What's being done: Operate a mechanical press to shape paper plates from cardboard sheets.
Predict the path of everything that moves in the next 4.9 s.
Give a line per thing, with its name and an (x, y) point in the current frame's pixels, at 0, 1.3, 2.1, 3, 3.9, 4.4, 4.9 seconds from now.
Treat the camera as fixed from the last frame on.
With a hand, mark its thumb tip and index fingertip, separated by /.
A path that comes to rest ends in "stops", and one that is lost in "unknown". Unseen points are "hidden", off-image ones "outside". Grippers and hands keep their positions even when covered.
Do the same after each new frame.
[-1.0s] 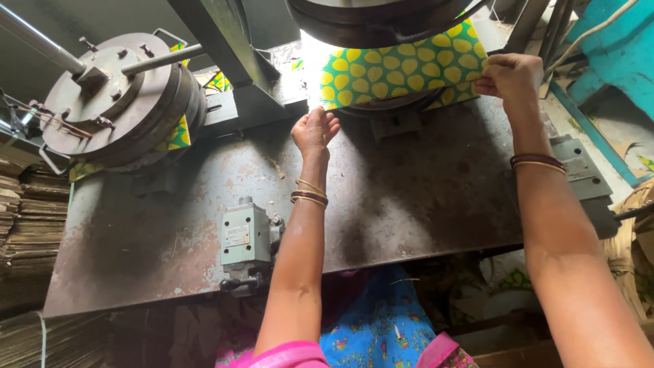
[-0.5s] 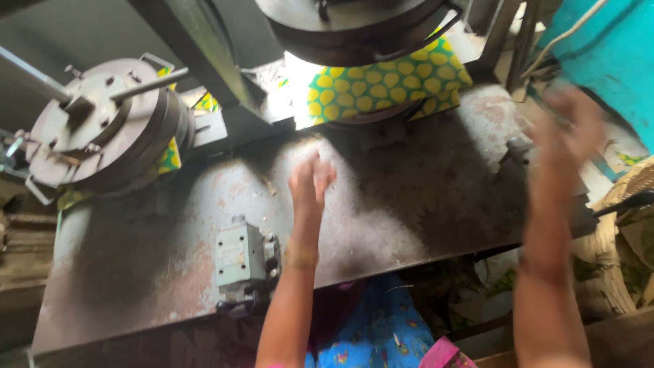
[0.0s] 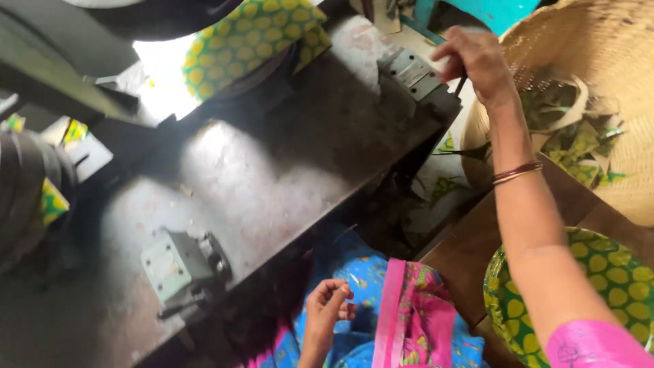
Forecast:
black valve lever: (462, 82) (489, 98) (486, 105) (484, 104) (477, 89) hidden hidden
left hand: (343, 288)/(345, 287) (310, 314)/(310, 313) (314, 317)/(310, 315) (311, 317)/(307, 314) (311, 319)/(307, 316) (314, 324)/(310, 321) outside/(269, 364)
right hand: (459, 31)/(443, 47) (536, 59)/(521, 97) (530, 63)/(520, 99) (531, 63)/(518, 101) (478, 35)/(470, 48) (416, 157)/(414, 161) (134, 303)/(125, 276)

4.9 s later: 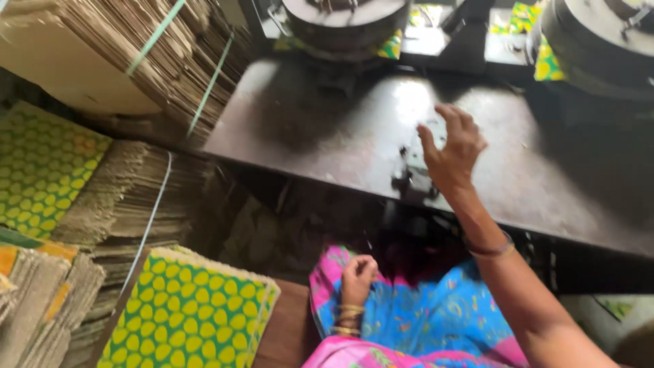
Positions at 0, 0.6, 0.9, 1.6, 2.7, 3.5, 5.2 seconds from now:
black valve lever: (430, 186) (443, 176) (444, 175) (441, 175) (451, 178) hidden hidden
round leaf-print paper plate: hidden hidden hidden (347, 29) (365, 15) (408, 158) hidden
left hand: (372, 260)/(371, 257) (367, 202)/(368, 201) (371, 162)/(372, 162) (368, 152)/(369, 153) (375, 48)/(378, 47) (337, 254)/(341, 243) (288, 349)/(272, 334)
right hand: (421, 122)/(440, 101) (430, 113)/(440, 111) (431, 112)/(436, 114) (433, 109)/(438, 115) (440, 113)/(445, 115) (508, 171)/(507, 146) (538, 274)/(535, 268)

